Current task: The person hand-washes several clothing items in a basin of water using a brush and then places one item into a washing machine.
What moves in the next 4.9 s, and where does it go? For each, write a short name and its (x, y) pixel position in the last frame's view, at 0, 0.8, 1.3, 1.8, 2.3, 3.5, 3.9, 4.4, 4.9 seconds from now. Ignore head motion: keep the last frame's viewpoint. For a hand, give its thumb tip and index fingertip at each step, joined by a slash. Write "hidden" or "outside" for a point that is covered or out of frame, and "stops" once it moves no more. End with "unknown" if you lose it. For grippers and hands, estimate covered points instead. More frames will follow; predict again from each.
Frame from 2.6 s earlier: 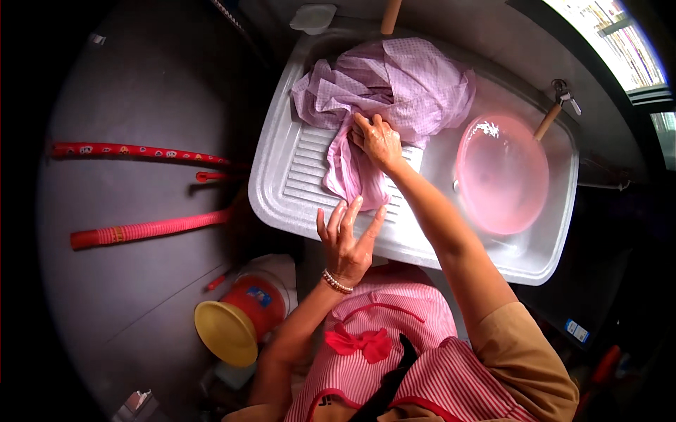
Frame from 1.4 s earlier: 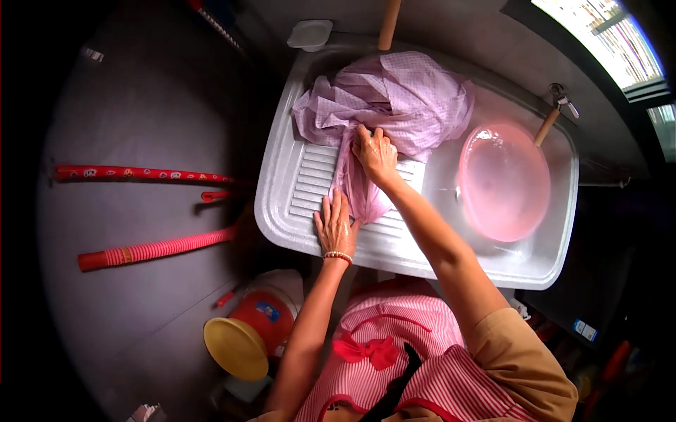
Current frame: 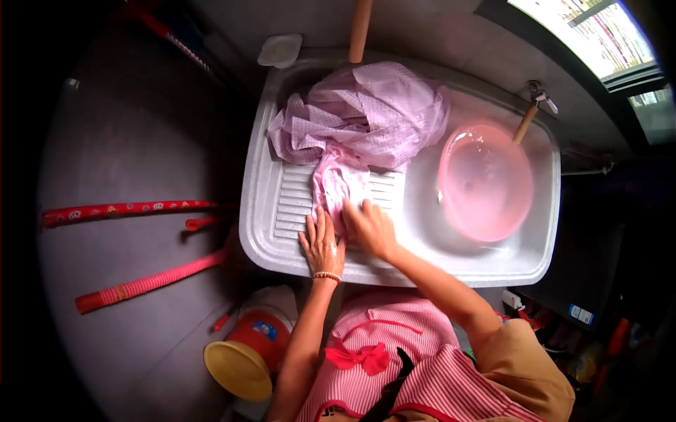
small pink garment: (338, 185) (338, 192) (351, 192) (346, 192) (333, 187) (349, 183) (351, 205) (344, 198) (347, 193)
brown scrub brush with white grip: (357, 222) (364, 204) (369, 162) (359, 168) (350, 202) (438, 200) (402, 208) (367, 188) (366, 157)
left hand: (343, 239)/(328, 214) (347, 239)/(329, 214) (352, 235)/(334, 211) (349, 237)/(331, 213) (346, 239)/(331, 215) (376, 214)/(374, 204) (371, 247)/(346, 224) (374, 243)/(346, 215) (376, 242)/(361, 220)
right hand: (354, 211)/(351, 190) (360, 197)/(357, 178) (362, 164)/(363, 148) (355, 176)/(352, 157) (344, 196)/(341, 179) (448, 186)/(444, 177) (403, 202)/(407, 184) (361, 189)/(359, 174) (357, 161)/(359, 146)

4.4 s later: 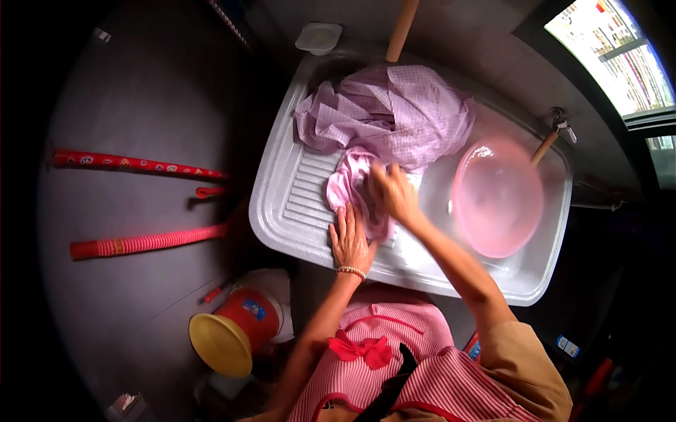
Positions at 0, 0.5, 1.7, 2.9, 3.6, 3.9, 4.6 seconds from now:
small pink garment: (356, 190) (360, 186) (376, 202) (383, 204) (339, 195) (326, 189) (374, 203)
brown scrub brush with white grip: (380, 184) (384, 154) (387, 156) (426, 224) (453, 197) (443, 204) (412, 199)
left hand: (378, 239)/(356, 207) (380, 238)/(370, 214) (385, 250)/(383, 250) (372, 178)/(365, 169) (300, 176)/(304, 166) (304, 159)/(306, 150) (352, 235)/(340, 220)
right hand: (375, 184)/(374, 169) (375, 156)/(379, 141) (378, 162)/(378, 145) (415, 225)/(407, 193) (450, 199)/(449, 182) (435, 198)/(440, 183) (402, 202)/(412, 180)

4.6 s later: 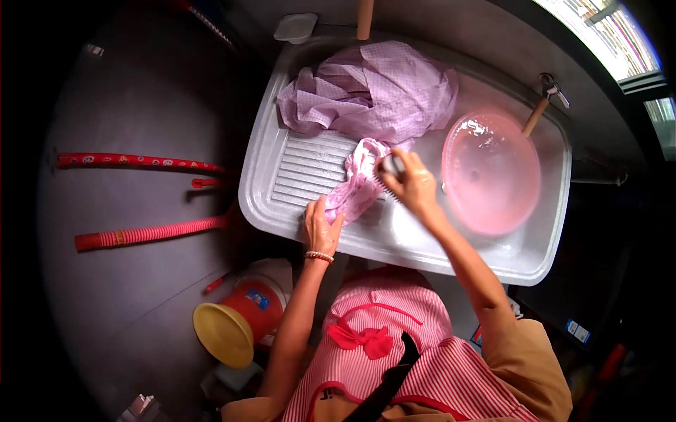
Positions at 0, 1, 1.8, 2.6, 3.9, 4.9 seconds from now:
small pink garment: (358, 181) (367, 166) (356, 188) (364, 164) (374, 200) (394, 189)
brown scrub brush with white grip: (391, 172) (346, 192) (328, 146) (318, 135) stops
left hand: (339, 215)/(325, 200) (345, 214)/(338, 215) (345, 214)/(338, 216) (361, 190)/(357, 187) (374, 206)/(350, 182) (375, 190)/(368, 172)
right hand: (384, 177)/(392, 154) (355, 177)/(350, 159) (326, 145)/(327, 127) (475, 163)/(462, 162) (365, 210)/(372, 206) (402, 185)/(406, 170)

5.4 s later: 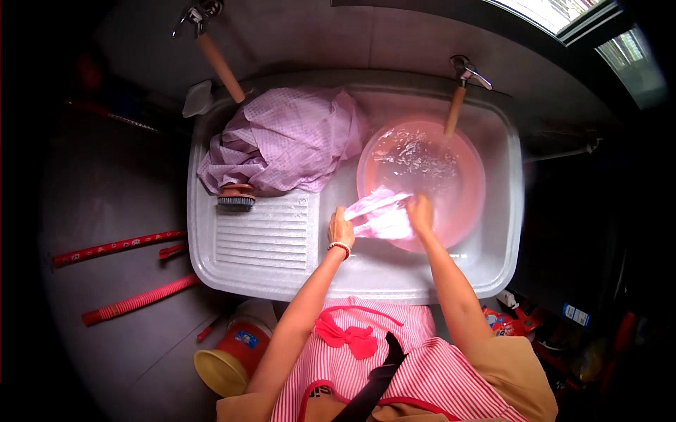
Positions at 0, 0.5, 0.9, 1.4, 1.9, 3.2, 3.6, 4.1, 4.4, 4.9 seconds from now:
small pink garment: (380, 215) (347, 215) (320, 228) (360, 212) (372, 208) (343, 220) (378, 195) (382, 212) (304, 214) (236, 243)
left hand: (345, 218)/(344, 213) (329, 205)/(360, 209) (327, 207)/(332, 221) (340, 200)/(350, 200) (358, 217)/(342, 209) (335, 205)/(348, 202) (341, 198)/(333, 188) (346, 191)/(354, 192) (307, 196)/(329, 198) (219, 231)/(231, 227)
right hand: (407, 202)/(416, 190) (349, 230)/(345, 218) (311, 257)/(316, 249) (383, 193)/(385, 187) (387, 202)/(391, 183) (339, 185)/(346, 194) (408, 183)/(421, 174) (378, 195)/(383, 189) (276, 250)/(281, 238) (210, 272)/(215, 266)

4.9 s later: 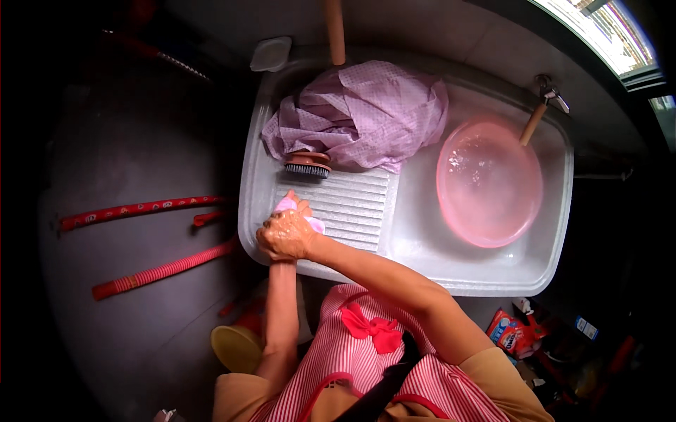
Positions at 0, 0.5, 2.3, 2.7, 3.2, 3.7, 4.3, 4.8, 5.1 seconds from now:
small pink garment: (299, 215) (406, 200) (476, 189) (462, 201) (470, 180) (473, 202) (463, 198) (480, 197) (474, 194)
left hand: (277, 199)/(291, 197) (396, 181)/(408, 181) (452, 174)/(453, 176) (457, 180)/(457, 182) (470, 182)/(475, 186) (472, 190)/(475, 193) (451, 178)/(452, 182) (452, 175)/(453, 173) (448, 176)/(440, 171)
right hand: (266, 244)/(274, 238) (414, 168)/(417, 171) (504, 188)/(495, 187) (469, 197)/(468, 194) (468, 183)/(476, 193) (475, 176)/(478, 185) (488, 193)/(486, 196) (511, 199)/(511, 195) (500, 199)/(505, 189)

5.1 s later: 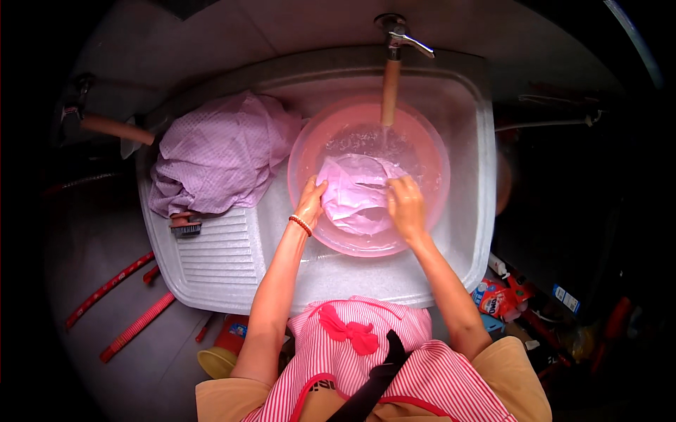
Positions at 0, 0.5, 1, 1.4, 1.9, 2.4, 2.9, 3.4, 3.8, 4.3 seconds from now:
small pink garment: (359, 193) (355, 197) (354, 189) (355, 190) (347, 197) (362, 198) (356, 201) (348, 211) (357, 205) (362, 180)
left hand: (325, 181)/(323, 173) (340, 181)/(327, 170) (346, 190)/(354, 195) (352, 194)/(348, 185) (343, 219)/(341, 213) (348, 166)/(350, 171) (352, 174)/(356, 177) (357, 189)/(364, 190) (355, 180)/(362, 186) (344, 182)/(341, 180)
right hand: (391, 192)/(395, 179) (373, 194)/(376, 197) (365, 197)/(363, 200) (375, 199)/(375, 198) (374, 231)/(379, 226) (379, 170)/(388, 166) (368, 173)/(367, 168) (340, 181)/(348, 189) (358, 171)/(361, 175) (372, 201)/(382, 185)

